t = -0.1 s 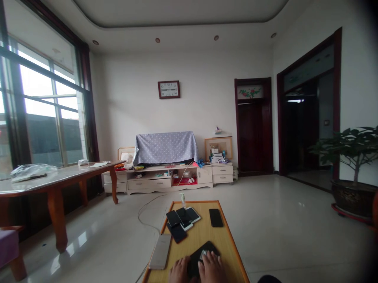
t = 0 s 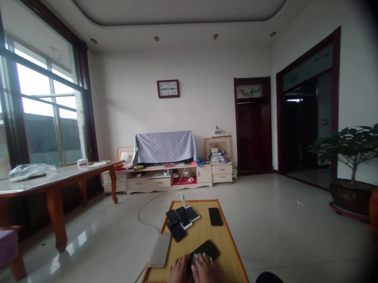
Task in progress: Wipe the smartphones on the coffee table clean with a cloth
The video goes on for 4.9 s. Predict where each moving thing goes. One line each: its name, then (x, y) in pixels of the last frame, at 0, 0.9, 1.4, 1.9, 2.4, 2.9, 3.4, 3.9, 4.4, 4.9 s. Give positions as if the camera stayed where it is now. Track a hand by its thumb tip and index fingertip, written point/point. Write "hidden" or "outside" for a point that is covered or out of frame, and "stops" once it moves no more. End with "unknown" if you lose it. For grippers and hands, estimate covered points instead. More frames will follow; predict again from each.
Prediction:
small white cloth: (198, 259) (205, 251) (205, 252) (210, 250) (207, 252) (204, 254) (202, 254) (200, 253) (201, 252) (202, 248)
right hand: (196, 268)/(194, 260) (202, 260)/(201, 252) (203, 263)/(201, 254) (207, 264)/(206, 251) (206, 261)/(203, 253) (204, 260)/(201, 254) (202, 262)/(198, 255) (199, 261)/(196, 254) (199, 262)/(196, 254) (200, 255)/(197, 250)

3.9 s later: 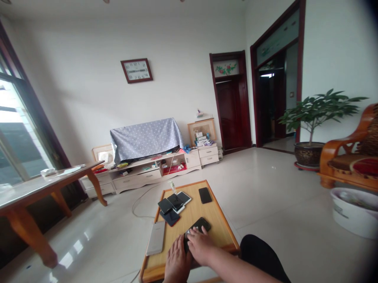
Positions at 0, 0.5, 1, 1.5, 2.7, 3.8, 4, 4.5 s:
small white cloth: (190, 233) (191, 231) (192, 227) (191, 227) (199, 233) (194, 235) (190, 227) (195, 240)
right hand: (190, 240)/(187, 234) (190, 240)/(187, 234) (190, 235)/(188, 230) (189, 235)/(187, 230) (199, 245)/(195, 235) (194, 246)/(190, 237) (188, 235)/(185, 229) (196, 253)/(191, 243)

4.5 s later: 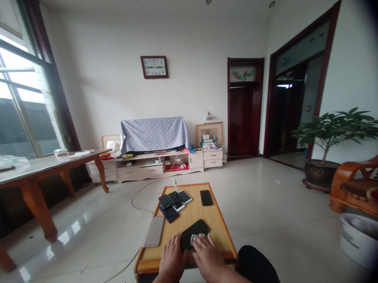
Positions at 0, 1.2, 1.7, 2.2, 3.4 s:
small white cloth: (195, 239) (193, 224) (196, 235) (196, 225) (195, 234)
left hand: (183, 252)/(180, 236) (183, 254)/(180, 237) (183, 254)/(180, 237) (184, 253)/(180, 237) (186, 245)/(183, 227)
right hand: (195, 252)/(190, 242) (190, 233)/(187, 226) (197, 246)/(193, 237) (193, 234)/(192, 226) (195, 243)/(190, 236)

